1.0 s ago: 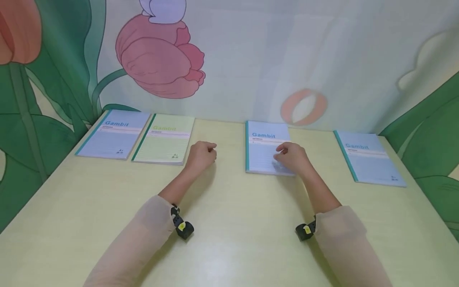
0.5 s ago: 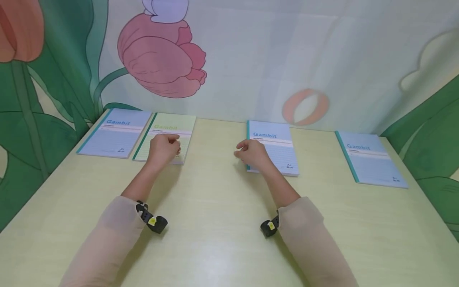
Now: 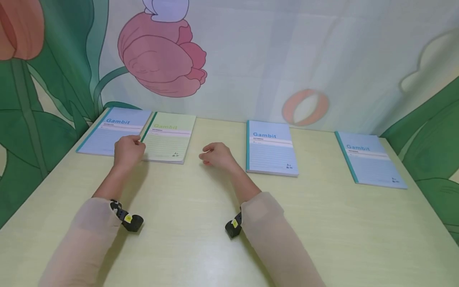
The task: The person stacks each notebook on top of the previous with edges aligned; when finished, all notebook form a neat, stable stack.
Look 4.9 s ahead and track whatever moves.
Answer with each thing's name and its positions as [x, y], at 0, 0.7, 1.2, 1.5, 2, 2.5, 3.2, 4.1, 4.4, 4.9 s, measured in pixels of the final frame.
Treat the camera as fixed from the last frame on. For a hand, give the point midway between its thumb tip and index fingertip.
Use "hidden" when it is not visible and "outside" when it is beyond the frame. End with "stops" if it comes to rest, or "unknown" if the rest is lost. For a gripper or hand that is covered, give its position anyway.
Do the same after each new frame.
left hand: [149, 141] [140, 156] [142, 153] [141, 147] stops
right hand: [204, 153] [186, 158] [186, 158] [187, 158] [188, 157] [188, 156] [189, 154] stops

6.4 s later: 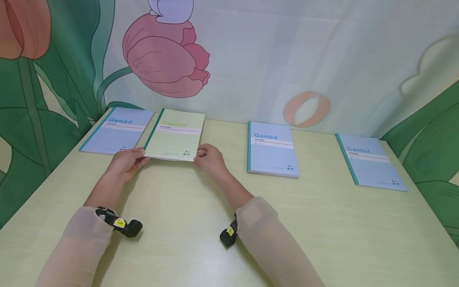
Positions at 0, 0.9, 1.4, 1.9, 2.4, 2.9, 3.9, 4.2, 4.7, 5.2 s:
light green Gambit notebook: [176, 135] [182, 134] [186, 134] [189, 134] [193, 134] [196, 134] [201, 135] [203, 135] [206, 136] [210, 135]
left hand: [151, 149] [158, 149] [162, 149] [164, 149] [168, 149] [171, 149] [177, 150] [179, 150] [182, 151] [186, 151]
right hand: [199, 153] [205, 153] [209, 152] [211, 152] [215, 152] [217, 152] [223, 153] [225, 153] [228, 154] [232, 153]

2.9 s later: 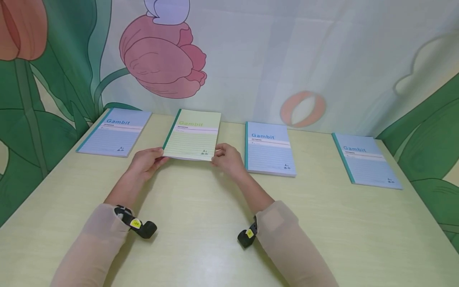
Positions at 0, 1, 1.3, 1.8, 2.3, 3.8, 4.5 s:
light green Gambit notebook: [193, 135] [198, 135] [201, 135] [204, 136] [207, 136] [220, 136] [225, 137]
left hand: [168, 150] [174, 150] [176, 150] [180, 151] [183, 151] [196, 151] [200, 152]
right hand: [215, 152] [220, 153] [222, 153] [225, 154] [229, 153] [241, 155] [245, 156]

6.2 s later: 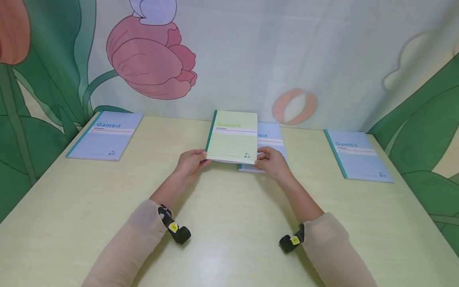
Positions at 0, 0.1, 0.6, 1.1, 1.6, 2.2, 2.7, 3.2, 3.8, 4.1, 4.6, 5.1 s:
light green Gambit notebook: [233, 136] [234, 136] [238, 136] [243, 137] [248, 137] [252, 137] [254, 137] [257, 137] [261, 137] [263, 138] stops
left hand: [209, 152] [209, 152] [213, 152] [218, 152] [221, 152] [225, 153] [228, 154] [231, 154] [236, 154] [238, 155] [240, 156] [242, 156]
right hand: [254, 156] [255, 156] [259, 156] [264, 156] [267, 158] [272, 157] [275, 157] [278, 157] [283, 158] [285, 158] [287, 158] [288, 157]

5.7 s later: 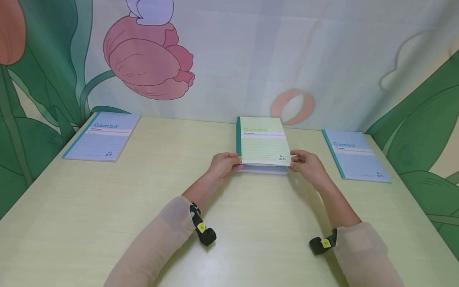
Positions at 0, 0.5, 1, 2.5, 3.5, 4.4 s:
left hand: [240, 156] [240, 158] [238, 159] [238, 161] [237, 163] [180, 144]
right hand: [286, 157] [286, 157] [284, 159] [283, 163] [282, 158] [221, 149]

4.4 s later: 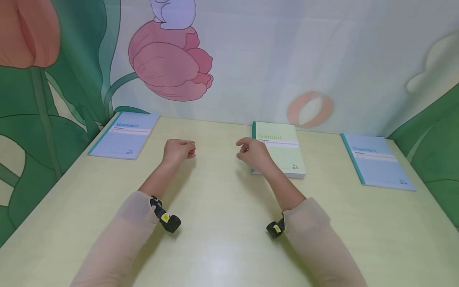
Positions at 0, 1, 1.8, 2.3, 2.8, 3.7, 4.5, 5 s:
blue Gambit notebook: [125, 136] [125, 136] [125, 136] hidden hidden [126, 131] [133, 129] [135, 126]
left hand: [197, 144] [131, 136] [103, 148] unknown
right hand: [237, 150] [165, 157] [141, 160] [135, 158] [137, 157] [144, 150] [155, 148] [157, 149]

